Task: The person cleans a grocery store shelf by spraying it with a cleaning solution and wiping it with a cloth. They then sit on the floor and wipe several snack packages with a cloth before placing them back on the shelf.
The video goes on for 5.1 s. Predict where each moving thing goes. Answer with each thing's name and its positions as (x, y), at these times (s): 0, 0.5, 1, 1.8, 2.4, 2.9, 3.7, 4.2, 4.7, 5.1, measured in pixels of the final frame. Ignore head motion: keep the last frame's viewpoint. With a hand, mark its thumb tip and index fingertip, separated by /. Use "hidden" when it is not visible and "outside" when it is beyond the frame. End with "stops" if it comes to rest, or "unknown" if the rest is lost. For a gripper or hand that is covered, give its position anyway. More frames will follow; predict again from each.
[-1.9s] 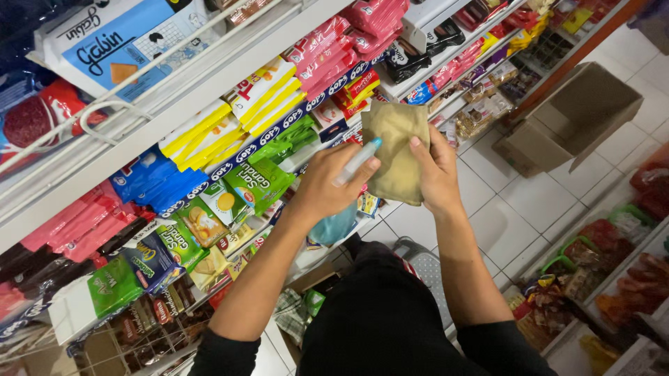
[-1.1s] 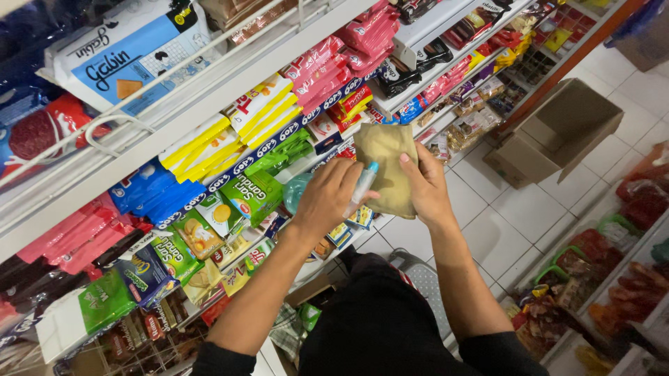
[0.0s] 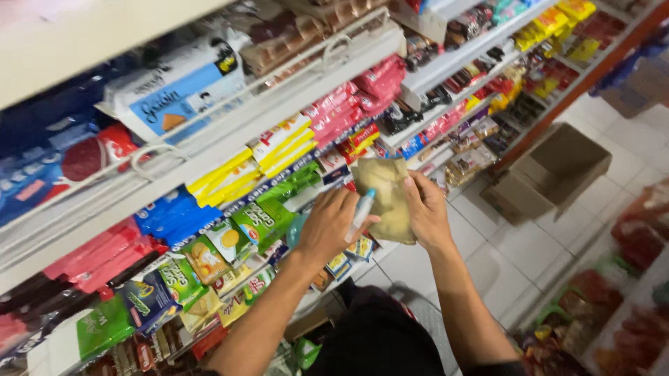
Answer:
tan folded cleaning cloth: (387, 200) (412, 122) (227, 170) (129, 242) outside outside (52, 230) outside outside outside
blue spray bottle: (316, 228) (278, 263) (179, 326) outside outside outside outside outside outside outside
left hand: (380, 220)/(360, 207) (312, 245)/(283, 218) (209, 299)/(178, 275) outside/(46, 359) outside outside outside outside outside outside
right hand: (407, 182)/(397, 176) (420, 126)/(432, 99) (215, 216)/(193, 181) (126, 283)/(69, 277) (1, 330)/outside (27, 310)/outside (66, 272)/outside (21, 312)/outside outside outside

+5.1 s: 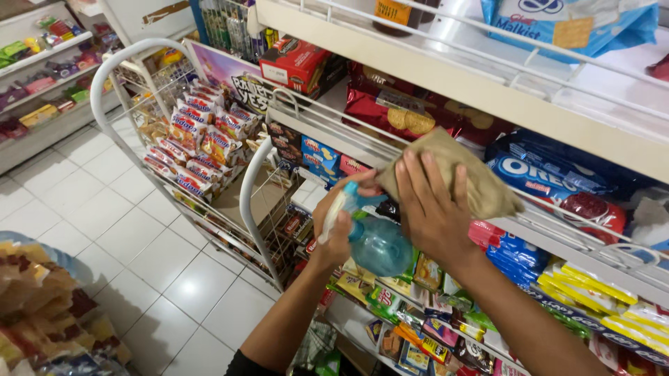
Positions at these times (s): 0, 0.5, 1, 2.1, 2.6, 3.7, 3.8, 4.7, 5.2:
tan folded cleaning cloth: (447, 175) (449, 181) (449, 200) (307, 109) (289, 106) (350, 139) (341, 134) (353, 136) (327, 114)
blue spray bottle: (371, 238) (369, 218) (377, 228) (288, 184) (276, 186) (319, 222) (315, 215) (328, 215) (312, 201)
left hand: (341, 215)/(366, 179) (368, 206)/(379, 183) (374, 210)/(391, 184) (230, 158)/(254, 141) (229, 150)/(249, 132) (295, 181)/(304, 159) (287, 174)/(293, 149) (282, 169)/(308, 157) (262, 159)/(285, 143)
right hand: (406, 193)/(401, 162) (414, 198)/(401, 167) (413, 242)/(420, 214) (283, 133)/(268, 98) (270, 131)/(251, 96) (329, 163)/(309, 129) (320, 159)/(301, 124) (335, 158)/(316, 126) (310, 139)/(290, 105)

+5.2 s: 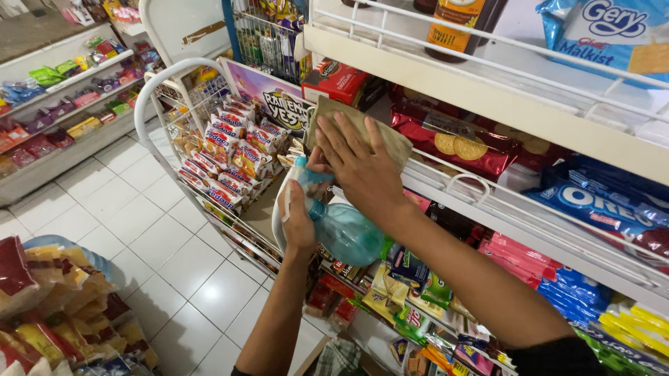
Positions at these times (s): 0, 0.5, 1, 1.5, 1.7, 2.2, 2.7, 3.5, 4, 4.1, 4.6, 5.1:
tan folded cleaning cloth: (358, 138) (384, 153) (416, 167) (444, 182) (447, 184) (450, 185) (451, 189) (472, 198) (436, 182) (422, 175) (351, 134) (409, 167)
blue spray bottle: (340, 225) (359, 241) (389, 257) (408, 272) (411, 275) (417, 286) (441, 287) (457, 289) (413, 270) (403, 264) (361, 228) (409, 266)
left hand: (292, 182)/(314, 166) (319, 192)/(341, 180) (358, 211)/(372, 187) (385, 225)/(399, 200) (389, 226)/(405, 209) (397, 233)/(416, 223) (456, 256)/(453, 228) (441, 245)/(454, 215) (380, 220)/(389, 186) (370, 219)/(379, 183) (326, 181)/(327, 145) (393, 225)/(410, 203)
right hand: (339, 162)/(321, 129) (366, 180)/(347, 143) (397, 196)/(383, 160) (424, 210)/(409, 173) (435, 217)/(412, 178) (445, 230)/(422, 188) (462, 220)/(479, 192) (475, 229)/(478, 197) (442, 203)/(431, 179) (427, 194)/(417, 172) (342, 163)/(347, 126) (411, 193)/(414, 163)

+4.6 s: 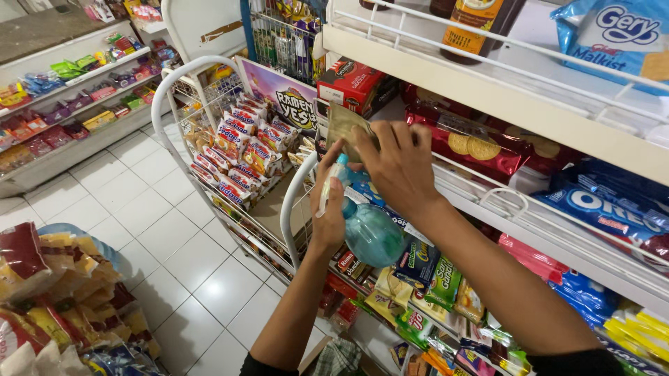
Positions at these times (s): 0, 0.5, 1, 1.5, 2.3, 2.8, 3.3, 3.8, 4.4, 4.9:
tan folded cleaning cloth: (361, 134) (415, 167) (515, 225) outside outside outside outside outside outside outside
blue spray bottle: (367, 225) (413, 262) (499, 326) outside outside outside outside outside outside outside
left hand: (335, 177)/(337, 144) (398, 221)/(415, 202) (504, 300)/(513, 265) outside/(653, 370) outside outside outside outside outside outside
right hand: (351, 161)/(357, 126) (416, 193)/(420, 163) (524, 249)/(532, 224) outside outside outside outside outside outside/(368, 370) outside

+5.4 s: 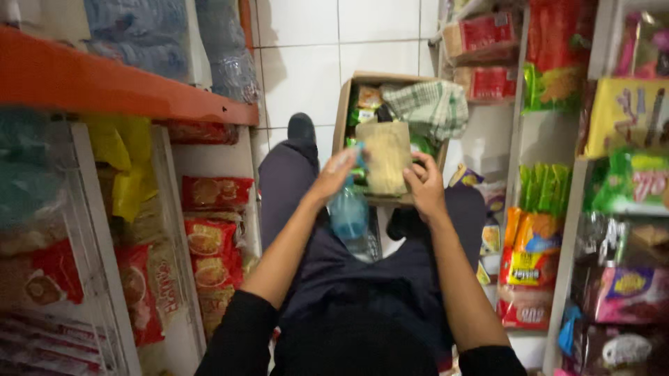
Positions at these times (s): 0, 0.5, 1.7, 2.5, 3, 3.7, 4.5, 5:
tan folded cleaning cloth: (385, 157) (423, 180) (430, 153) (378, 93) (367, 90) (379, 96) stops
blue spray bottle: (348, 204) (347, 151) (324, 132) (344, 134) stops
green and white checkered cloth: (429, 107) (429, 107) (429, 107) (429, 107) (429, 107) (453, 105) (440, 133) (438, 123)
black handheld barcode scanner: (384, 113) (384, 113) (384, 113) (384, 113) (384, 113) (384, 113) (404, 124) (432, 135)
green snack package: (385, 157) (385, 157) (385, 157) (385, 157) (385, 157) (385, 157) (385, 157) (403, 152)
left hand: (356, 148)/(370, 143) (369, 136)/(360, 127) (362, 138)/(365, 128) (366, 144)/(367, 127) (370, 117)/(349, 99) (382, 127)/(373, 112) (403, 136)/(398, 123) (411, 135)/(408, 129)
right hand: (402, 166)/(409, 148) (436, 197)/(445, 182) (443, 166)/(448, 154) (382, 95)/(387, 89) (373, 91)/(373, 79) (406, 102)/(415, 91) (398, 122)/(422, 105) (429, 130)/(459, 117)

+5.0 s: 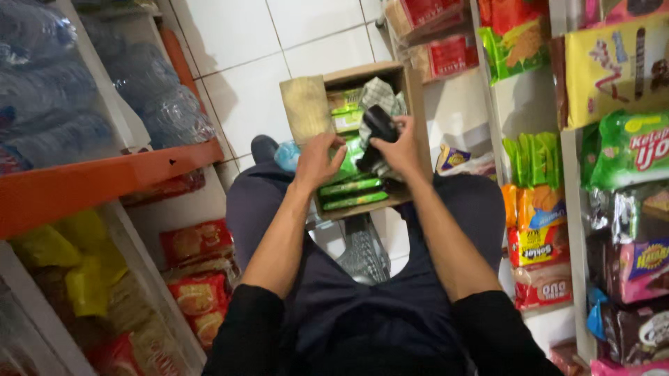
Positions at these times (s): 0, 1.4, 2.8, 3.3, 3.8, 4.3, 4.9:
black handheld barcode scanner: (377, 134) (414, 209) (386, 239) (377, 265) (384, 246) (385, 233) (393, 169)
green snack package: (350, 162) (356, 183) (321, 174) (320, 191) (322, 180) (324, 180) (312, 150)
left hand: (348, 146)/(343, 140) (341, 209)/(339, 199) (340, 205)/(333, 188) (338, 228)/(330, 213) (341, 211)/(335, 195) (342, 205)/(338, 192) (314, 165)/(308, 149)
right hand: (368, 134)/(396, 111) (392, 214)/(399, 195) (368, 247)/(368, 243) (361, 268)/(361, 265) (367, 251)/(367, 245) (368, 239)/(367, 234) (375, 159)/(391, 144)

